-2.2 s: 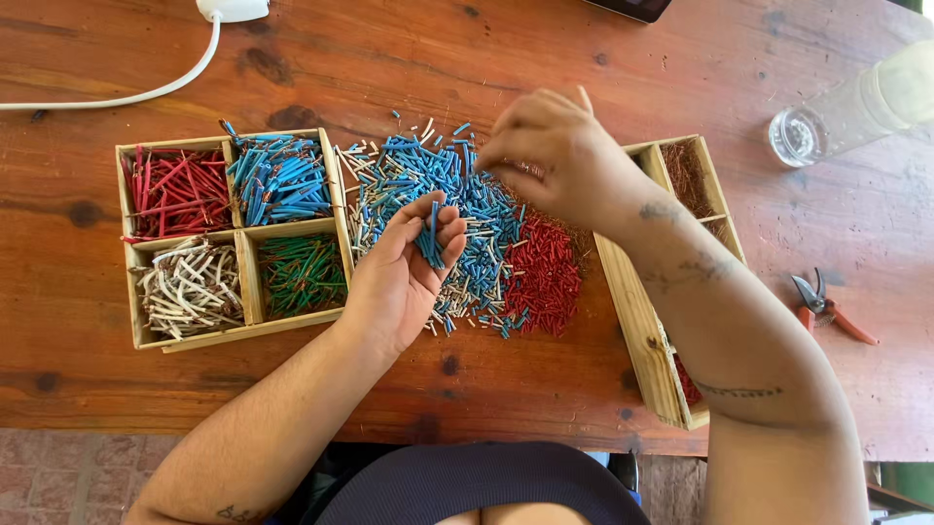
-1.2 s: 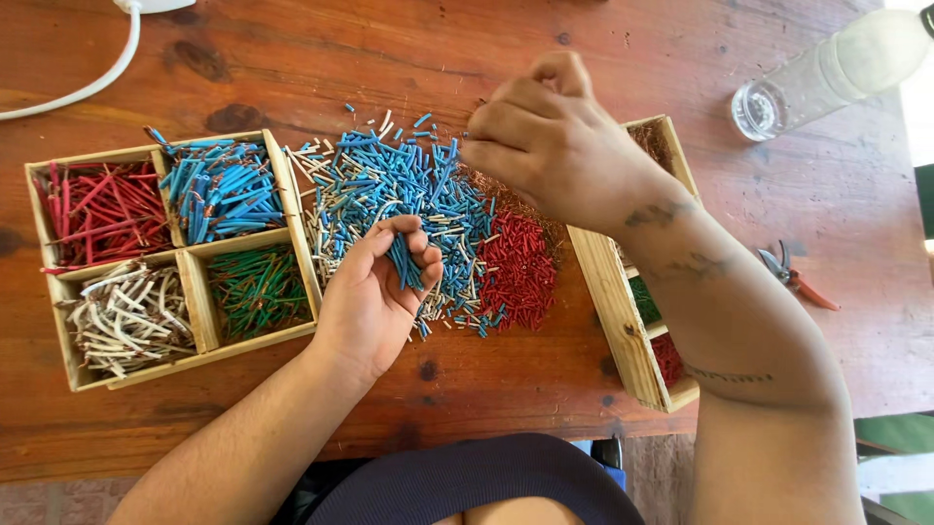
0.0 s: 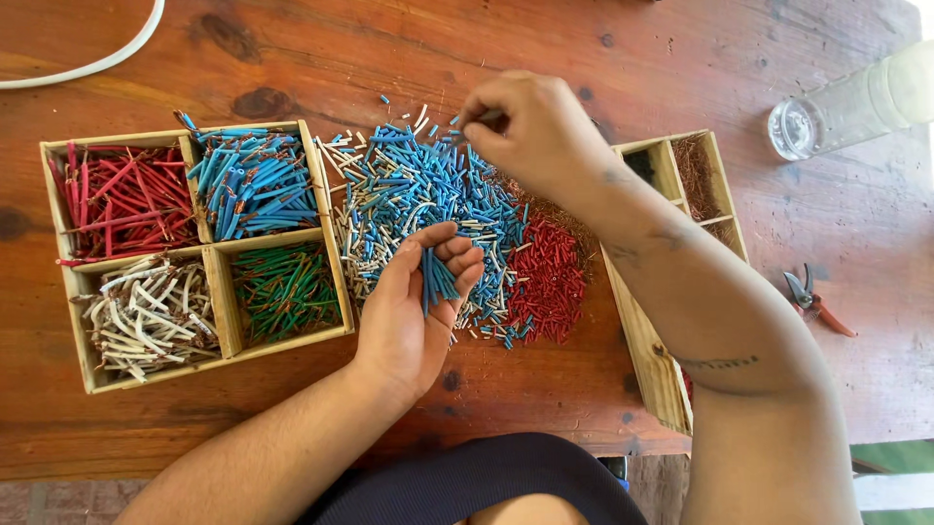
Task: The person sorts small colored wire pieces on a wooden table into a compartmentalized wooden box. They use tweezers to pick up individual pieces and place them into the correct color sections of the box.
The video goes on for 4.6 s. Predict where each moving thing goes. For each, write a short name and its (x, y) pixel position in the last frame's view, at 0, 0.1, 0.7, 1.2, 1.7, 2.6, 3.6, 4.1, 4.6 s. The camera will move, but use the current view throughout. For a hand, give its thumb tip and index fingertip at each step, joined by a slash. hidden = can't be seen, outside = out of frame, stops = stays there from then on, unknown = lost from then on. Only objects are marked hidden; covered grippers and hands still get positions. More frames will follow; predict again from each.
metal tweezers: (479, 121) (489, 157) (496, 189) (502, 218) (497, 172) (555, 271) (536, 220) (530, 236) (496, 166)
bunch of blue wire pieces: (436, 277) (436, 276) (435, 281) (431, 268) (446, 294) (441, 286) (420, 268) (436, 267) (405, 262)
left hand: (414, 244)/(451, 232) (412, 244)/(447, 227) (414, 248)/(448, 237) (412, 248)/(432, 217) (434, 266)/(458, 246) (429, 255)/(455, 241) (402, 236)/(429, 220) (420, 241)/(445, 219) (390, 234)/(409, 213)
right hand: (476, 129)/(461, 129) (478, 163)/(470, 166) (415, 126)/(408, 120) (499, 223)/(489, 215) (493, 173)/(486, 167) (554, 279)/(534, 280) (532, 217)/(527, 212) (531, 236)/(523, 228) (487, 171)/(479, 166)

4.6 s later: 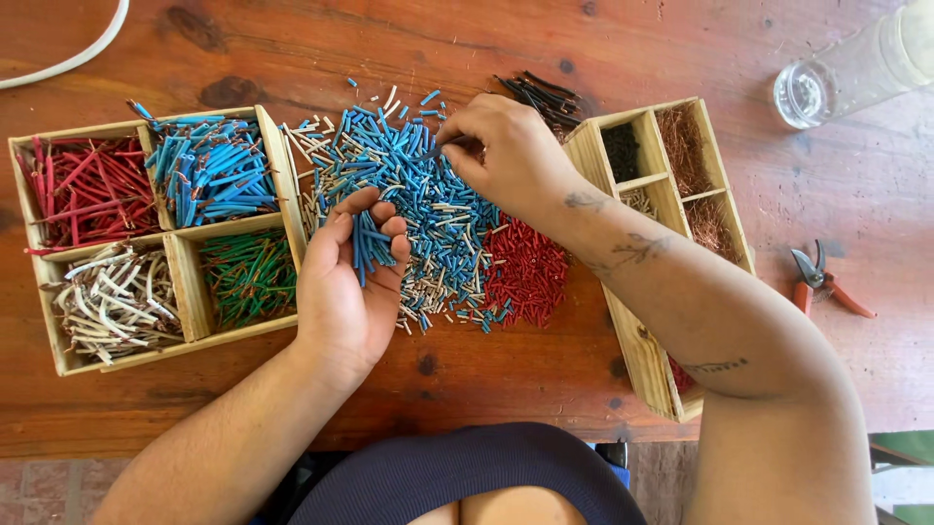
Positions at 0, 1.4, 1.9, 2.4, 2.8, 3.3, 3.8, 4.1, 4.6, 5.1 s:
metal tweezers: (458, 143) (426, 98) (471, 125) (462, 128) (471, 123) (435, 133) (452, 124) (443, 180) (440, 186) (438, 194)
bunch of blue wire pieces: (369, 245) (393, 256) (389, 250) (390, 253) (394, 254) (396, 251) (393, 250) (392, 252) (396, 258) (410, 261)
left hand: (352, 217)/(370, 195) (378, 225)/(400, 212) (370, 222)/(395, 203) (376, 223)/(396, 207) (380, 230)/(404, 209) (382, 229)/(400, 206) (378, 225)/(396, 208) (372, 222)/(394, 207) (383, 230)/(401, 214) (393, 231)/(414, 219)
right hand: (449, 149)/(441, 143) (414, 101)/(411, 103) (447, 138)/(445, 143) (448, 136)/(444, 134) (457, 131)/(454, 131) (429, 139)/(426, 134) (446, 127)/(434, 128) (431, 186)/(425, 184) (431, 148)/(419, 152) (450, 182)/(433, 187)

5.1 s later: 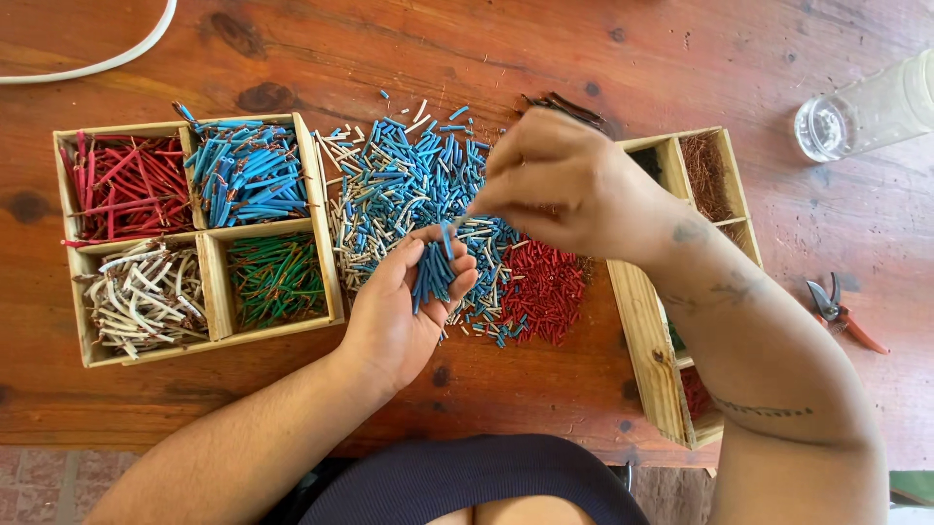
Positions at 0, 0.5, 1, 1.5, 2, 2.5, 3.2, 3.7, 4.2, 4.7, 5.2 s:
metal tweezers: (474, 213) hidden hidden hidden hidden hidden (501, 241) (495, 199) (499, 218) (504, 212) (509, 206)
bunch of blue wire pieces: (433, 274) (439, 287) (445, 293) (423, 276) (395, 268) (386, 260) (437, 279) (397, 259) (414, 265) (388, 252) (399, 251)
left hand: (419, 243)/(440, 233) (437, 251)/(462, 254) (437, 260)/(469, 253) (407, 245)/(437, 235) (379, 227)/(405, 224) (368, 223)/(397, 213) (426, 249)/(457, 239) (375, 225)/(408, 215) (392, 232)/(426, 216) (364, 222)/(392, 201) (378, 223)/(409, 198)
right hand: (487, 203)/(471, 206) (474, 178)/(465, 180) (474, 169)/(476, 176) (534, 191)/(525, 189) (527, 191)/(523, 189) (504, 203)/(503, 201) (502, 236)/(497, 240) (493, 190)/(492, 196) (503, 214)/(499, 215) (484, 199)/(479, 202) (522, 209)/(504, 208)

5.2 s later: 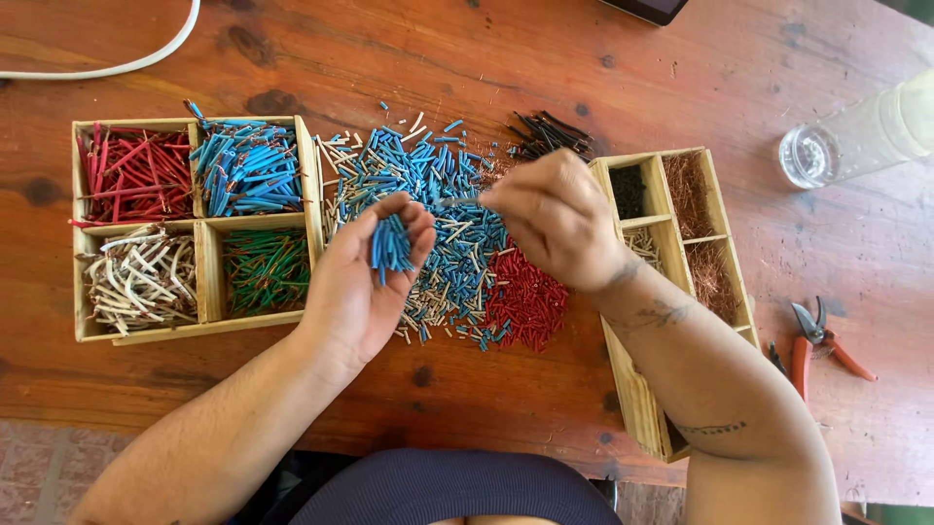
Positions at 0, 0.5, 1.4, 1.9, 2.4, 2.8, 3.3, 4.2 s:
metal tweezers: (489, 200) (460, 215) (481, 192) (638, 289) (874, 354) (861, 343) (816, 325) (826, 379)
bunch of blue wire pieces: (390, 246) (375, 239) (371, 236) (447, 304) (623, 324) (747, 324) (733, 374) (733, 374)
left hand: (370, 217)/(401, 196) (353, 210)/(378, 193) (343, 208)/(373, 191) (448, 272)/(477, 262) (668, 299)/(683, 304) (807, 337)/(817, 330) (810, 340)/(840, 365) (655, 460)/(717, 375)
right hand: (502, 204)/(484, 202) (471, 207)/(456, 214) (495, 187)/(478, 185) (684, 314)/(654, 298) (879, 363)/(876, 353) (862, 353)/(869, 345) (820, 336)/(821, 325) (826, 383)/(831, 363)

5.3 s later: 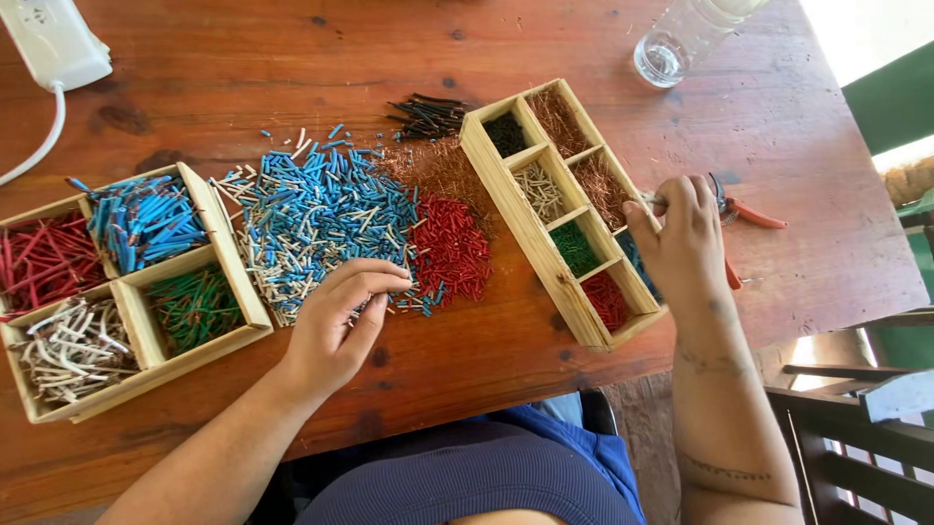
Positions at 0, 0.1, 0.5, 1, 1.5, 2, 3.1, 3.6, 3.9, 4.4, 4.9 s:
metal tweezers: (654, 201) (651, 199) (677, 206) (712, 204) (695, 195) (676, 181) hidden (533, 233) (505, 128) (460, 132) (463, 137)
long wooden box with seven compartments: (568, 211) (568, 211) (564, 212) (595, 190) (593, 186) (571, 174) stops
small paintbrush with wooden handle: hidden hidden hidden hidden hidden hidden (761, 223) (517, 247) (491, 145) hidden hidden
left hand: (384, 295)/(411, 290) (420, 307)/(449, 287) (557, 300)/(541, 237) (611, 286)/(593, 219) (606, 276)/(593, 218) (591, 269)/(577, 207) (531, 272)/(550, 269) (502, 292)/(519, 267) (387, 241)/(392, 202) (348, 253)/(357, 217) (347, 249)/(364, 220)
right hand: (633, 208)/(662, 213) (632, 217)/(659, 220) (647, 218)/(669, 225) (670, 216)/(695, 227) (676, 210)/(690, 218) (646, 193)/(667, 197) (763, 234)/(765, 207) (518, 246)/(520, 235) (490, 144)/(490, 132) (473, 126)/(468, 117) (477, 138)/(478, 132)

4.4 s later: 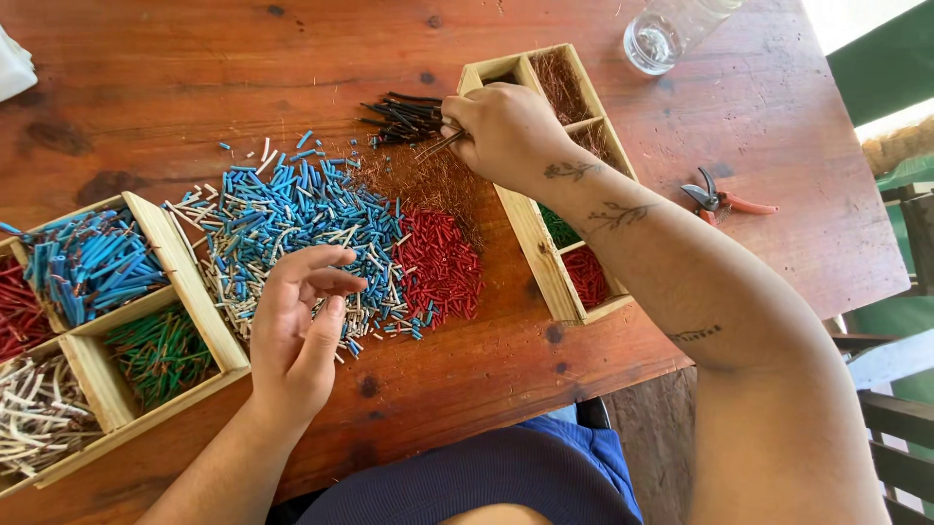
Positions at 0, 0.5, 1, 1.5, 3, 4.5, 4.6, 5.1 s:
metal tweezers: (445, 141) (449, 149) (463, 182) (480, 196) (406, 128) (239, 140) (240, 141) (224, 131)
small paintbrush with wooden handle: hidden hidden hidden hidden (387, 156) (188, 100) stops
left hand: (331, 301)/(340, 260) (331, 293)/(347, 259) (311, 298)/(337, 261) (315, 295)/(345, 267) (339, 303)/(371, 292) (346, 328)/(372, 325) (345, 327)/(371, 324) (327, 303)/(354, 298)
right hand: (459, 136)/(453, 124) (465, 150)/(465, 143) (480, 188)/(478, 170) (490, 203)/(492, 192) (404, 142)/(405, 133) (256, 151)/(271, 146) (263, 147)/(267, 138) (238, 131)/(246, 118)

